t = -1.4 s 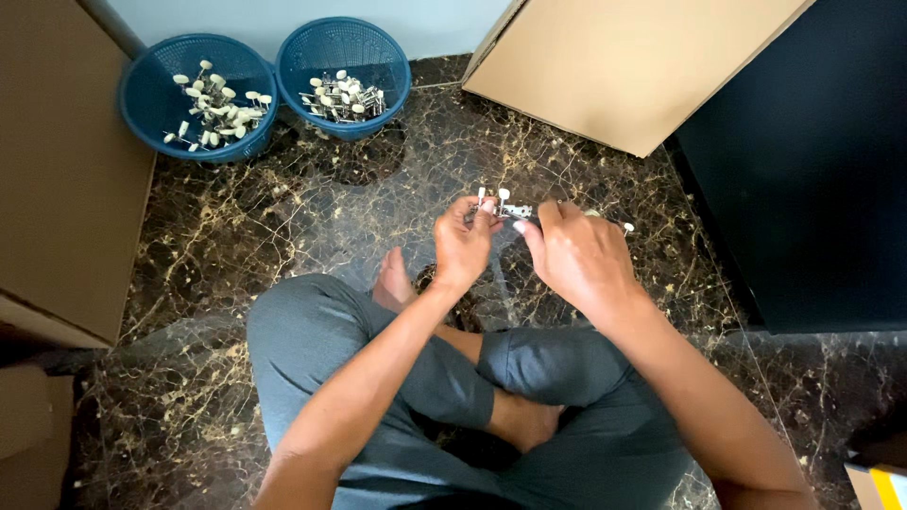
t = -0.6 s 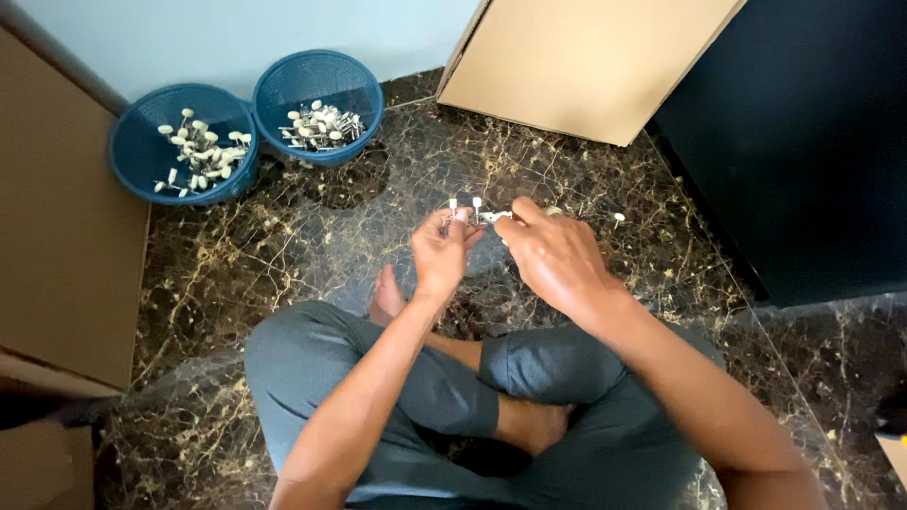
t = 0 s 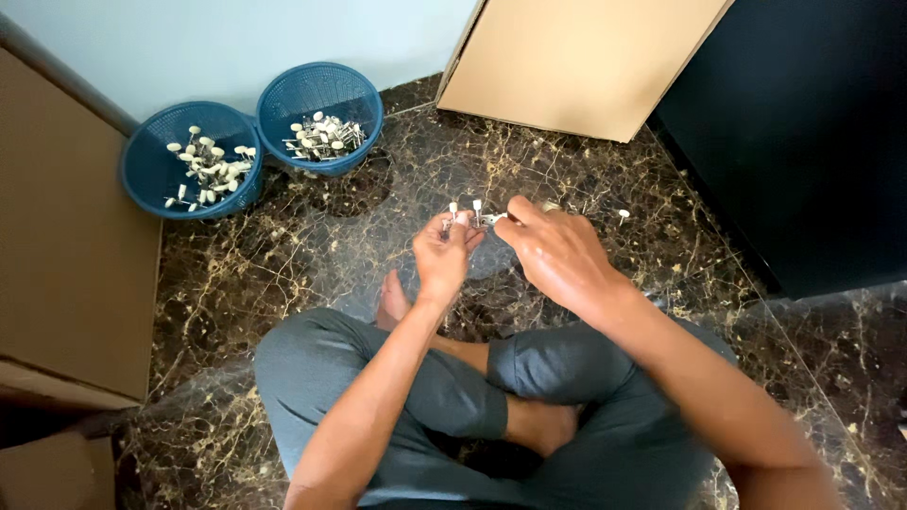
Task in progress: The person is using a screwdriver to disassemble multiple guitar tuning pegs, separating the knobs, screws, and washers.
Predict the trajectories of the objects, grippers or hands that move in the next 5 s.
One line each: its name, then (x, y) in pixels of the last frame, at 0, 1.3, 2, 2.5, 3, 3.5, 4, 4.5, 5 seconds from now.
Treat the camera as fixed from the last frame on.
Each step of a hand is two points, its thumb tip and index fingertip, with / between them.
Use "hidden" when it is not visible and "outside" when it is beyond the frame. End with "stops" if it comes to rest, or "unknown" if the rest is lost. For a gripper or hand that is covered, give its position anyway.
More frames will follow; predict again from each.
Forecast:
black-handled screwdriver: (510, 218) (508, 222) (501, 241) (501, 246) (503, 247) (510, 245) (523, 226) (515, 232) (517, 235)
left hand: (460, 217)/(465, 215) (461, 220)/(465, 217) (468, 222)/(473, 221) (471, 221)/(478, 222) (470, 220)/(477, 222) (474, 221)/(480, 225) (460, 215)/(463, 215) stops
right hand: (520, 233)/(508, 231) (522, 225)/(517, 235) (496, 234)/(493, 226) (498, 234)/(495, 229) (498, 237)/(497, 229) (504, 236)/(498, 232) (540, 241)/(536, 225) (532, 242)/(530, 233) (529, 246)/(531, 235)

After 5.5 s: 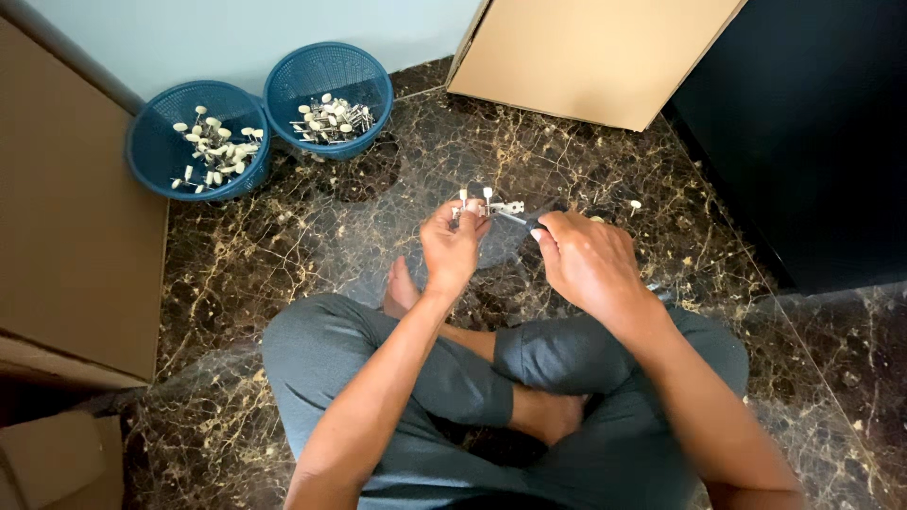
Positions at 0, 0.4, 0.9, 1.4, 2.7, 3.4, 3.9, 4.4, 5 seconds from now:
black-handled screwdriver: (529, 224) (527, 226) (525, 221) (526, 218) (525, 214) (519, 217) (512, 232) (551, 205) (600, 177)
right hand: (542, 234)/(543, 228) (535, 232)/(549, 242) (528, 237)/(540, 223) (530, 230)/(538, 223) (551, 218)/(541, 230) (512, 229)/(517, 205) (505, 222)/(506, 218) (542, 203)/(541, 198) (591, 181)/(595, 177)

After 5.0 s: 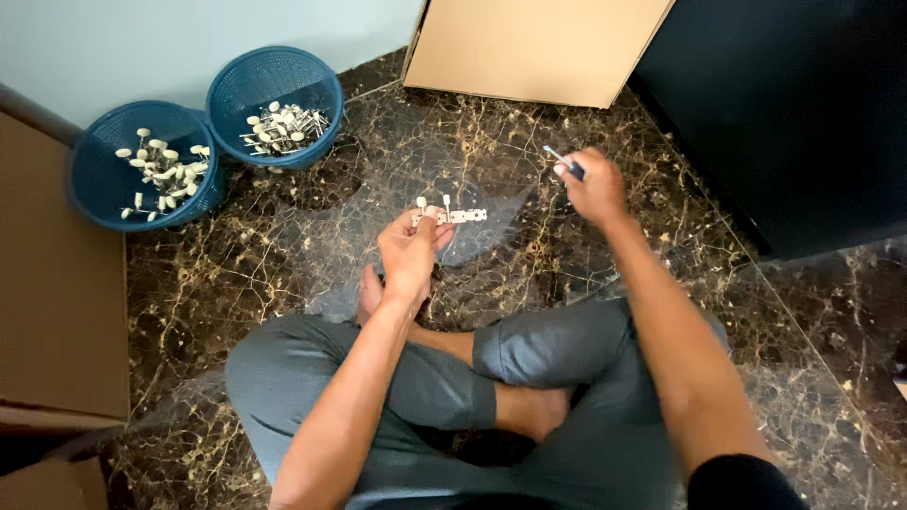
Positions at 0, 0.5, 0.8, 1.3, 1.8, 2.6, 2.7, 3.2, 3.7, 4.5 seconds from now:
black-handled screwdriver: (568, 164) (533, 183) (528, 184) (548, 175) (512, 194) (503, 216) (506, 213) (515, 210) (547, 181) (584, 162)
metal guitar tuner plate: (451, 217) (454, 216) (455, 217) (455, 217) (466, 222) (482, 241) stops
tuning peg with cream knob: (446, 203) (450, 203) (451, 202) (450, 202) (466, 208) (485, 228) stops
left hand: (431, 212)/(437, 210) (435, 209)/(440, 210) (435, 208)/(440, 210) (435, 210)/(441, 210) (449, 214)/(456, 213) (472, 225)/(476, 228) (470, 226)/(474, 228) stops
right hand: (560, 170)/(564, 165) (534, 189)/(536, 186) (532, 187)/(534, 187) (542, 181)/(546, 178) (490, 203)/(485, 196) (478, 227)/(484, 232) (482, 226)/(483, 228) (487, 228)/(472, 220) (517, 213)/(515, 207) (582, 174)/(577, 174)

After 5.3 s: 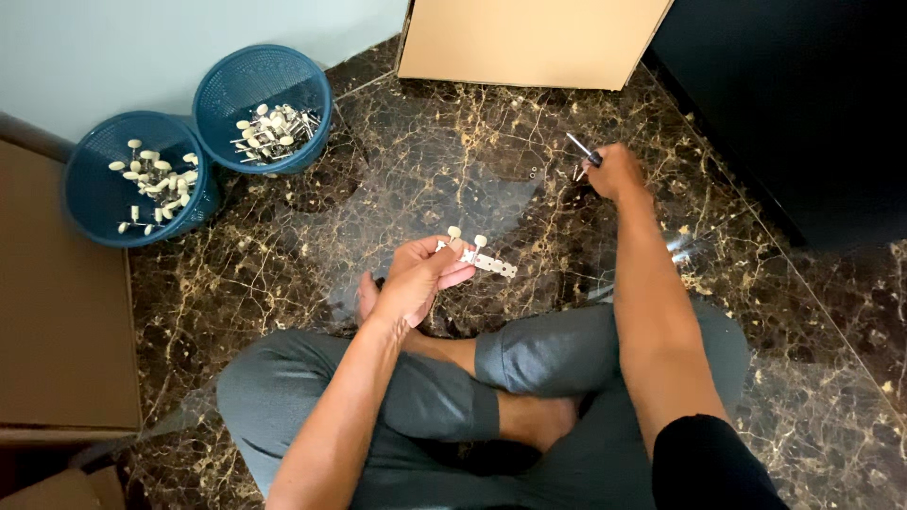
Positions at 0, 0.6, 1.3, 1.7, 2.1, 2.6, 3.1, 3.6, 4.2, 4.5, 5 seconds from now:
black-handled screwdriver: (588, 153) (600, 149) (588, 160) (605, 150) (627, 111) (519, 232) (511, 238) (526, 251) (517, 244) (510, 246) (566, 189)
metal guitar tuner plate: (479, 259) (480, 260) (479, 260) (480, 260) (485, 258) (491, 262) (490, 266) (493, 278) (488, 276) (480, 269) (481, 270)
tuning peg with cream knob: (479, 244) (483, 243) (482, 243) (482, 243) (486, 242) (495, 250) (491, 258) (489, 272) (485, 268) (484, 270) (532, 223)
left hand: (461, 240)/(467, 247) (465, 240)/(470, 248) (462, 239)/(468, 247) (463, 240)/(467, 247) (468, 239)/(473, 242) (476, 242)/(482, 246) (475, 243)/(480, 246) (479, 252)/(481, 254) (475, 254)/(475, 256) (470, 251)/(471, 254) (467, 248)/(469, 253)
right hand: (588, 168)/(585, 171) (596, 167)/(592, 161) (581, 182)/(582, 169) (598, 167)/(595, 156) (597, 126)/(589, 113) (495, 241)/(486, 229) (487, 260)/(484, 255) (487, 266)/(485, 260) (484, 262)/(486, 260) (488, 266)/(491, 273) (537, 209)/(534, 215)

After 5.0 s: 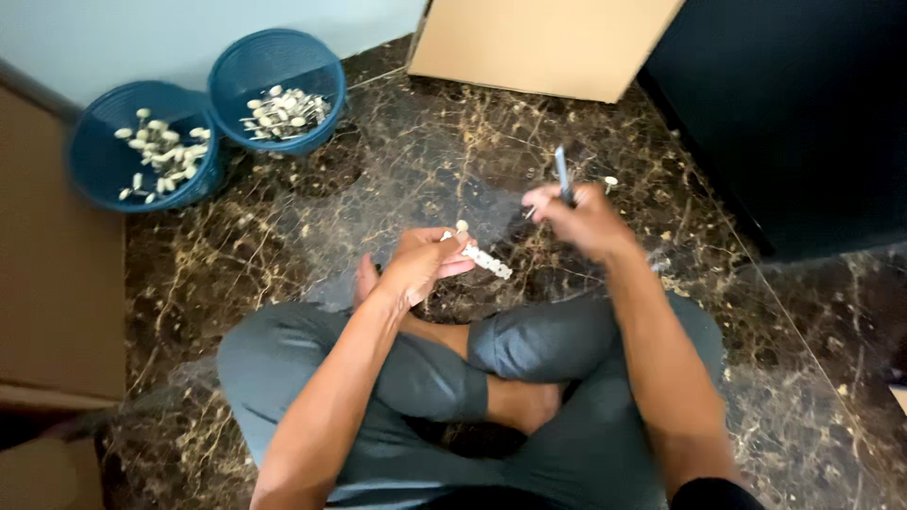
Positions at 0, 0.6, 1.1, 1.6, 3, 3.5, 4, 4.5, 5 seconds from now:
black-handled screwdriver: (564, 183) (644, 170) (637, 170) (595, 154) (529, 213) (532, 234) (521, 233) (518, 234) (519, 220)
metal guitar tuner plate: (479, 256) (483, 261) (492, 258) (494, 262) (484, 233) (495, 234) (490, 237) (490, 237) (500, 247)
tuning peg with cream knob: (531, 211) (625, 188) (617, 186) hidden (614, 191) stops
left hand: (468, 234)/(468, 240) (474, 239)/(475, 243) (483, 236)/(484, 240) (492, 253)/(492, 241) (492, 240)/(487, 223) (494, 245)/(488, 224) (492, 247)/(487, 227) (490, 248)/(486, 229) (495, 255)/(493, 236)
right hand: (536, 200)/(532, 206) (624, 184)/(622, 183) (620, 183)/(621, 179) (572, 165)/(571, 159) (506, 229)/(504, 213) (545, 238)/(529, 229) (526, 234)/(525, 237) (522, 233)/(530, 241) (522, 237)/(534, 248)

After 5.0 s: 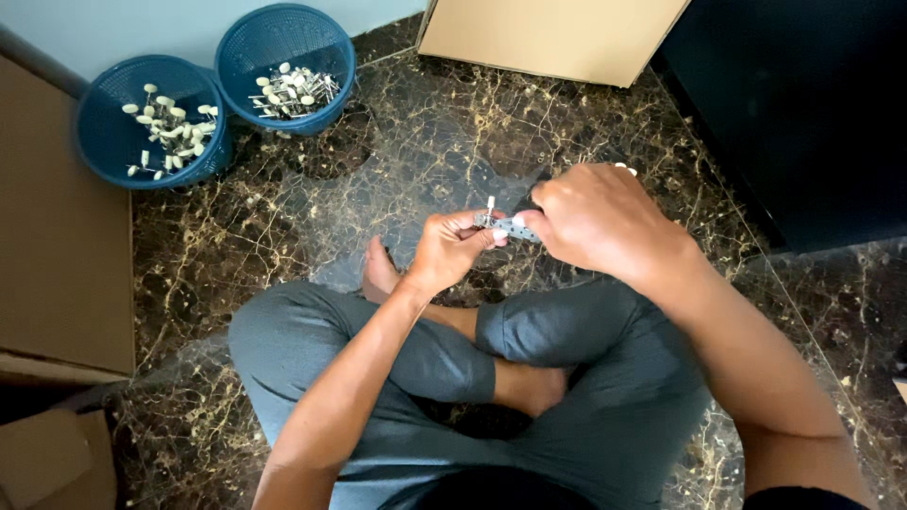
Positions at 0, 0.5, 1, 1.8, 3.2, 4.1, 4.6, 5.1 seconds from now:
black-handled screwdriver: (533, 197) (529, 193) (529, 193) (524, 205) (523, 199) (503, 210) (490, 230) (482, 242)
metal guitar tuner plate: (510, 227) (508, 226) (508, 226) (504, 220) (509, 222) (484, 216) (477, 228) (481, 229)
right hand: (535, 214)/(546, 226) (510, 213)/(530, 202) (519, 213)/(534, 207) (521, 215)/(521, 199) (559, 182)/(528, 193) (495, 222)/(493, 215) (488, 232)/(484, 221) (489, 247)/(496, 229)

